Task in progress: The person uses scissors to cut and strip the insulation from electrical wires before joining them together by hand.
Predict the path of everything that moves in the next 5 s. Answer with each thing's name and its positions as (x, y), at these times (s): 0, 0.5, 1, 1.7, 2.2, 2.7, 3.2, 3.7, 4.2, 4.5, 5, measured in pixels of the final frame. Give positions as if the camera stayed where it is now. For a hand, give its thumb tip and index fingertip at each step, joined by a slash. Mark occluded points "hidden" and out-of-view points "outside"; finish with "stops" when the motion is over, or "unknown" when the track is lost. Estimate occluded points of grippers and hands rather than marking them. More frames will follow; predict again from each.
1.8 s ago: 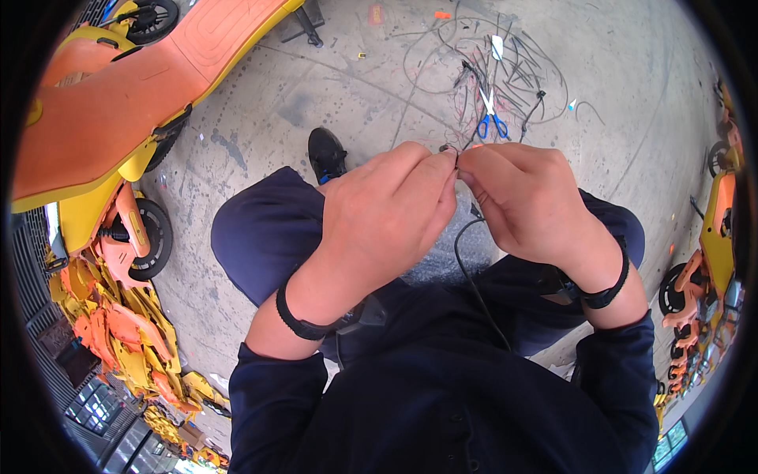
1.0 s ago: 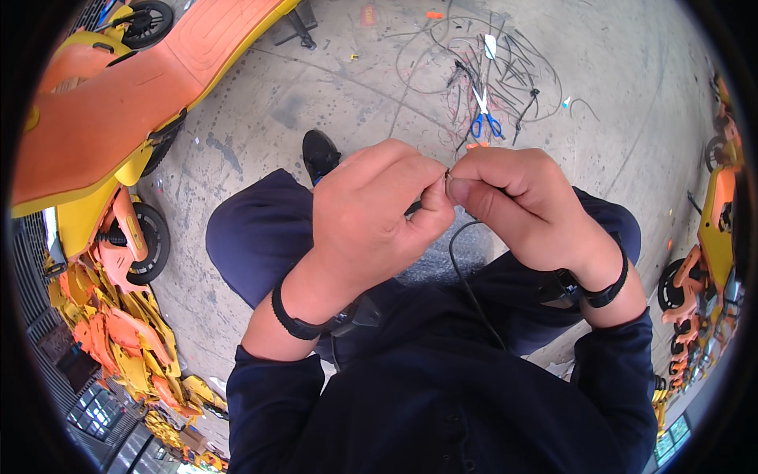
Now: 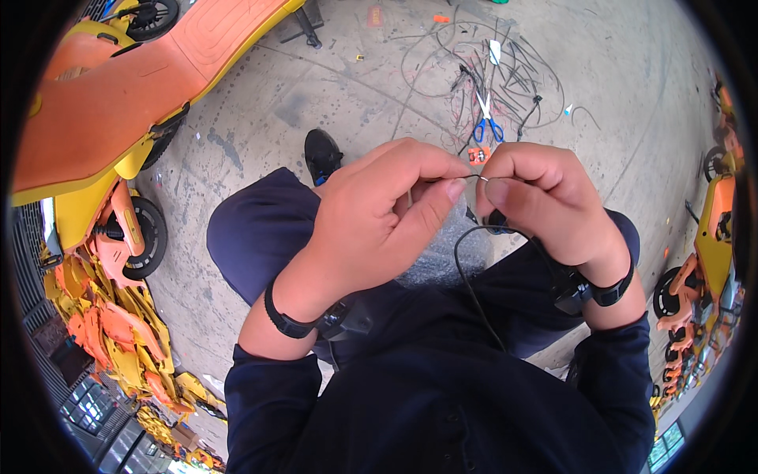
black cable with thin stripped wires: (476, 226) (466, 229) (473, 227) (463, 217) (469, 229) (469, 226) (469, 228) (474, 230) (463, 237) (468, 244) (467, 249)
left hand: (451, 188)/(457, 172) (440, 203)/(441, 200) (453, 193)/(456, 177) (432, 199)/(441, 194) (421, 181)/(413, 181) (442, 200)/(450, 187) (437, 199)/(445, 193) (416, 176)/(407, 174) (466, 221)/(443, 232) (454, 219)/(440, 260) (438, 212)/(429, 266)
right hand: (491, 193)/(482, 208) (492, 206)/(475, 210) (486, 198)/(476, 199) (482, 209)/(478, 200) (485, 214)/(479, 223) (487, 203)/(476, 206) (483, 207)/(475, 215) (493, 205)/(481, 213) (487, 230)/(475, 244) (487, 245)/(472, 262) (491, 255)/(476, 275)

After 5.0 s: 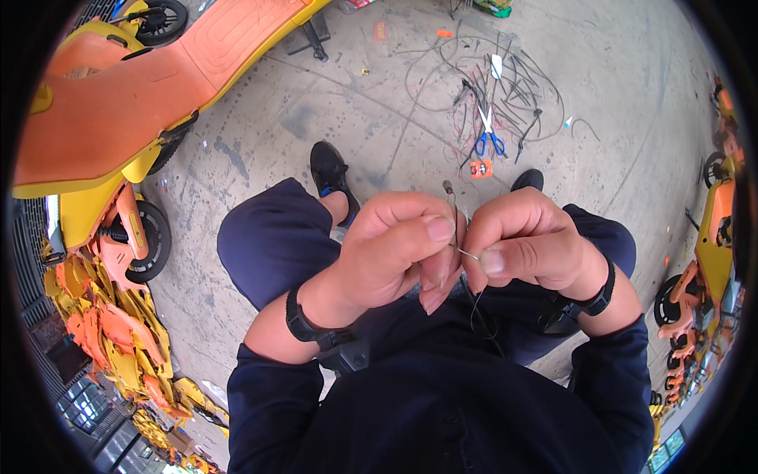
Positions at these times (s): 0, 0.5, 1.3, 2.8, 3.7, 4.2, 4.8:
black cable with thin stripped wires: (467, 254) (465, 247) (504, 221) (472, 235) (459, 246) (464, 246) (470, 245)
left hand: (440, 219)/(431, 269) (424, 215)/(415, 270) (483, 233)/(488, 207) (476, 214)/(441, 193) (454, 213)/(451, 211) (451, 217)/(457, 215) (452, 221)/(464, 217)
right hand: (489, 260)/(475, 278) (500, 262)/(488, 275) (571, 223)/(553, 251) (482, 198)/(468, 199) (485, 220)/(468, 247) (493, 213)/(479, 246) (524, 209)/(500, 246)

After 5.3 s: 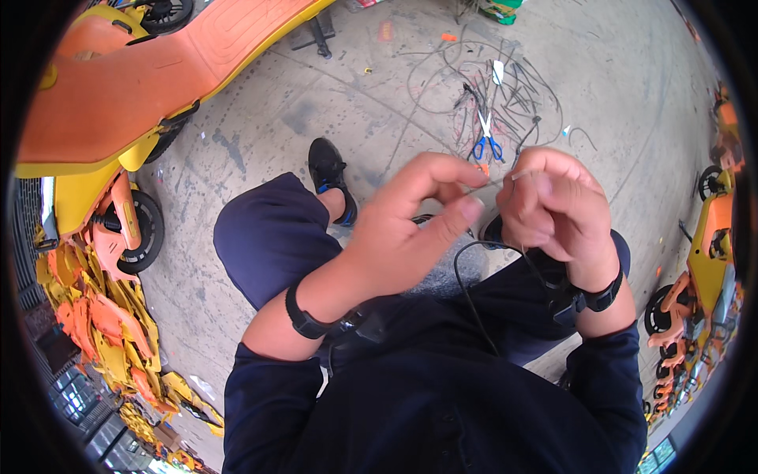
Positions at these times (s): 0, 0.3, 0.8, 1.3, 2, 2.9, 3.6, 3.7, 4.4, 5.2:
black cable with thin stripped wires: (480, 241) (478, 240) (472, 239) (465, 193) (459, 245) (476, 239) (475, 240) (475, 240) (467, 246) (466, 236)
left hand: (472, 215)/(479, 175) (450, 191)/(450, 189) (440, 200)/(440, 200) (470, 218)/(451, 198) (454, 219)/(444, 218) (451, 225)/(462, 226) (449, 215)/(458, 199) (448, 217)/(458, 203) (441, 204)/(461, 191) (449, 207)/(462, 190)
right hand: (543, 174)/(526, 204) (508, 189)/(491, 168) (490, 227)/(485, 222) (469, 204)/(462, 202) (468, 227)/(465, 233) (496, 244)/(485, 249) (492, 211)/(480, 228) (494, 214)/(479, 230) (485, 224)/(469, 239) (484, 216)/(481, 207)

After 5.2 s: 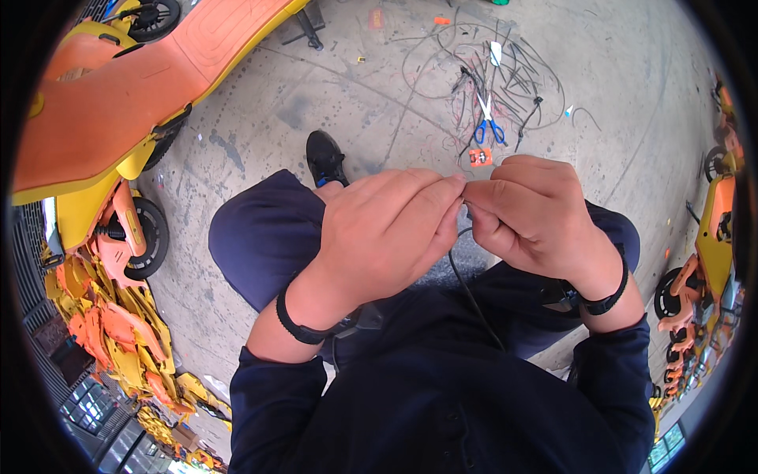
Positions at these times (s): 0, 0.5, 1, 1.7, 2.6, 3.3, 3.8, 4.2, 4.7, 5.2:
black cable with thin stripped wires: (463, 230) (462, 231) (465, 232) (456, 243) (469, 235) (473, 236) (460, 236) (459, 245) (463, 230) (461, 230)
left hand: (444, 199)/(457, 181) (438, 198)/(445, 187) (447, 194)/(435, 189) (447, 227)/(440, 245) (450, 196)/(460, 182) (452, 196)/(445, 187) (459, 212)/(438, 203) (452, 230)/(445, 246) (425, 201)/(446, 254) (406, 192)/(445, 204)
right hand: (482, 207)/(478, 199) (476, 208)/(470, 201) (485, 208)/(478, 200) (476, 247)/(459, 252) (509, 212)/(488, 229) (496, 220)/(477, 225) (473, 212)/(460, 213) (476, 250)/(459, 262) (497, 238)/(475, 257) (507, 208)/(486, 236)

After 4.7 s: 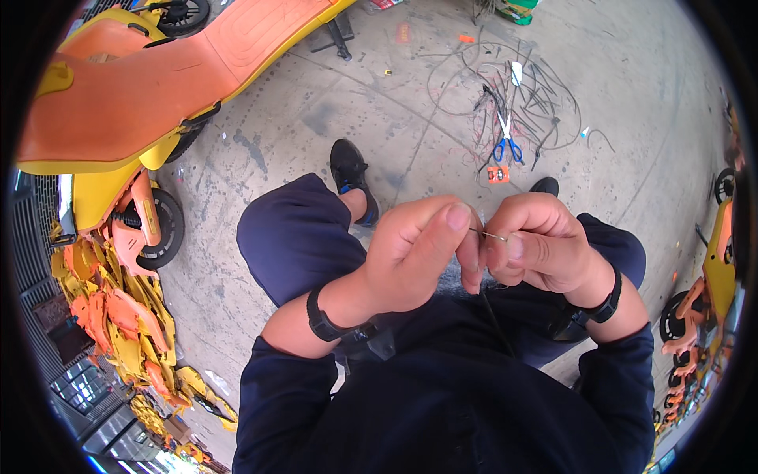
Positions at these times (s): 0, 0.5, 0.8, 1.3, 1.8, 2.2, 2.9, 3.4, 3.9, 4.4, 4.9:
black cable with thin stripped wires: (487, 235) (485, 235) (492, 239) (492, 242) (485, 241) (479, 212) (494, 238) (499, 227) (500, 243) (492, 243) (486, 242)
left hand: (456, 206)/(470, 257) (440, 197)/(471, 212) (485, 216)/(491, 192) (466, 203)/(471, 191) (454, 204)/(470, 187) (480, 223)/(467, 202) (481, 235)/(479, 247) (459, 223)/(490, 250) (482, 229)/(489, 187) (467, 224)/(469, 218) (441, 173)/(425, 166)
right hand: (516, 243)/(496, 260) (527, 216)/(507, 242) (550, 207)/(532, 239) (508, 221)/(501, 211) (500, 231)/(489, 231) (491, 219)/(480, 222) (516, 242)/(511, 264) (543, 235)/(531, 257) (554, 221)/(544, 245) (521, 203)/(508, 186) (491, 224)/(479, 230)

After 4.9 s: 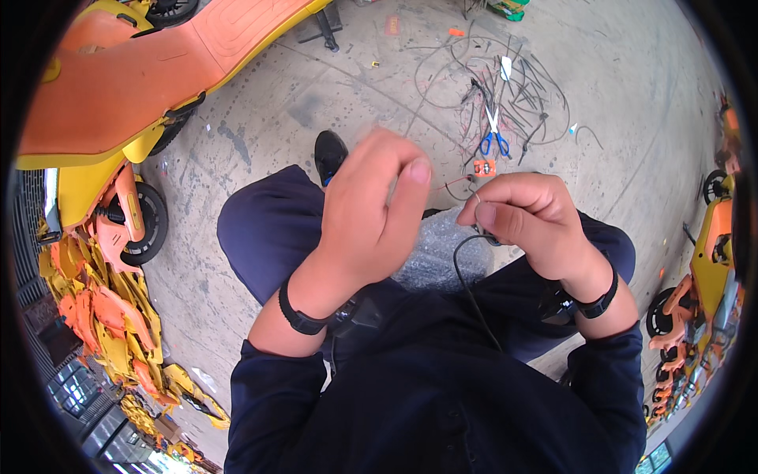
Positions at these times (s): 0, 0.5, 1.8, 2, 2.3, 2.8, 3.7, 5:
black cable with thin stripped wires: (476, 235) (459, 261) (494, 234) (489, 224) (485, 233) (481, 239) (477, 245) (499, 233)
left hand: (430, 163)/(414, 156) (462, 226)/(449, 227) (477, 263)/(470, 162) (482, 241)/(491, 174) (465, 213)/(466, 203) (443, 167)/(426, 152) (458, 233)/(437, 279) (473, 235)/(496, 177)
right hand: (481, 217)/(469, 222) (471, 244)/(460, 247) (542, 248)/(517, 268) (557, 222)/(532, 249) (513, 188)/(497, 173) (495, 194)/(487, 205) (500, 224)/(491, 260) (577, 206)/(537, 235)

